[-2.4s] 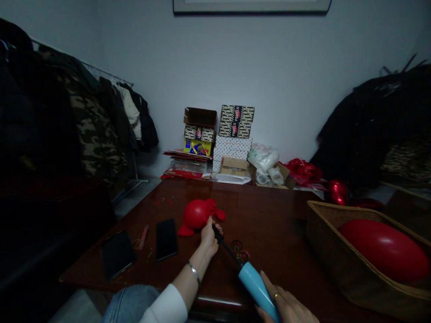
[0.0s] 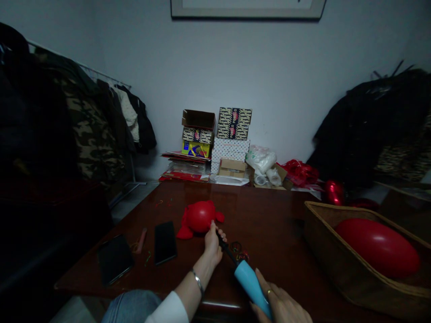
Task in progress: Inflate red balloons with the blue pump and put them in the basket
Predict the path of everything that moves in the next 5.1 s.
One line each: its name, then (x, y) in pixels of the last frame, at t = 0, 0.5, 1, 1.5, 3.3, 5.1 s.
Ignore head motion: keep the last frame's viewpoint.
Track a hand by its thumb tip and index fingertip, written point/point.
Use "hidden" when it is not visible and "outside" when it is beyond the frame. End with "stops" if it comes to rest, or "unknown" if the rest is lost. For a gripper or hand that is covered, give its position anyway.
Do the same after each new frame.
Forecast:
blue hand pump: (245, 275) (237, 263) (241, 272) (250, 279) (246, 275) (245, 276)
right hand: (261, 303)/(257, 271) (250, 282)/(245, 258) (255, 298)/(252, 267) (264, 307)/(259, 273) unknown

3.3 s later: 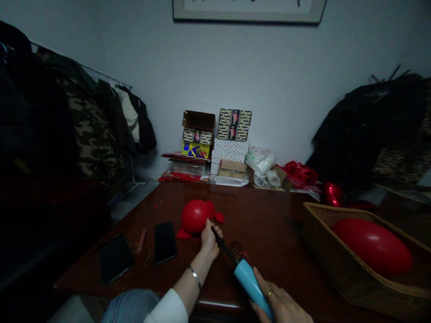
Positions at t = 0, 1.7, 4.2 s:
left hand: (208, 217)/(212, 226) (208, 215)/(212, 225) (215, 220)/(220, 230)

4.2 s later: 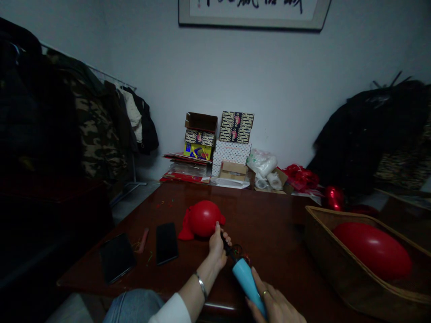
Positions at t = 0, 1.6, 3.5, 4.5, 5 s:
blue hand pump: (243, 274) (243, 271) (243, 273) (245, 280) (252, 291)

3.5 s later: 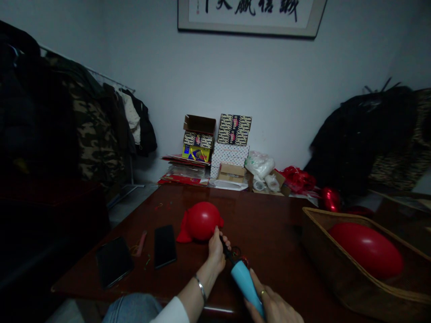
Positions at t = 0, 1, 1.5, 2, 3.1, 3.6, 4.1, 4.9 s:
blue hand pump: (242, 275) (244, 283) (251, 293) (241, 273) (252, 292) (252, 291) (241, 273) (241, 274)

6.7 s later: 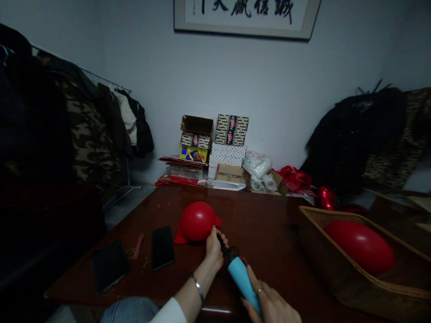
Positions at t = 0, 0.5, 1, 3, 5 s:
blue hand pump: (240, 274) (252, 289) (244, 275) stops

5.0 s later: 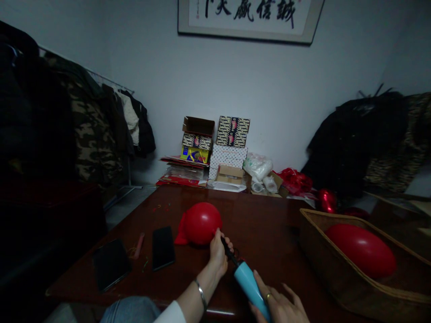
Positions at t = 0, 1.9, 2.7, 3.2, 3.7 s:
red balloon: (203, 223) (200, 221) stops
blue hand pump: (245, 277) (243, 273) (239, 272) (254, 293) (245, 279)
left hand: (220, 227)/(222, 237) (218, 224)/(220, 234) (217, 224)/(219, 234) (213, 222)/(215, 231) (217, 225)/(219, 234)

